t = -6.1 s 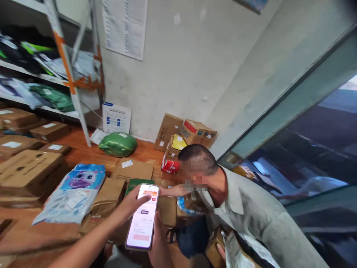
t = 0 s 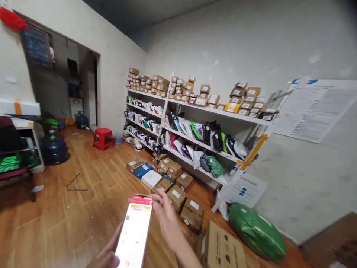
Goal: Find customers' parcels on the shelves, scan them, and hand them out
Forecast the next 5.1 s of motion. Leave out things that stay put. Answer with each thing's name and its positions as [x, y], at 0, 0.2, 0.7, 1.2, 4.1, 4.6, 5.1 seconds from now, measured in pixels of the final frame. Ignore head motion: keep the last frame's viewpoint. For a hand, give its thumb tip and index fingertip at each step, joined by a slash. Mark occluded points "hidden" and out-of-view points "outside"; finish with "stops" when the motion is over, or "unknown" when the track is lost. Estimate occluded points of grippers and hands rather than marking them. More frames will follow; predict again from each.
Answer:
smartphone with lit screen: [134, 233] [142, 192] [140, 155] [141, 150] [151, 161] stops
right hand: [156, 204]/[157, 190] [149, 171]/[150, 171] [143, 150]/[143, 152] [138, 151]/[146, 149] [159, 160]/[158, 164] [156, 156]/[155, 158] [156, 155]/[156, 157]

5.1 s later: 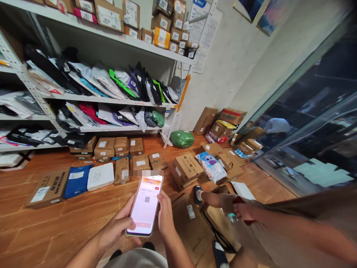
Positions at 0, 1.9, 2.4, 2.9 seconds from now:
smartphone with lit screen: [145, 205] [173, 141] [188, 139] [198, 138]
right hand: [158, 193]/[153, 192] [182, 139]/[175, 138] unknown

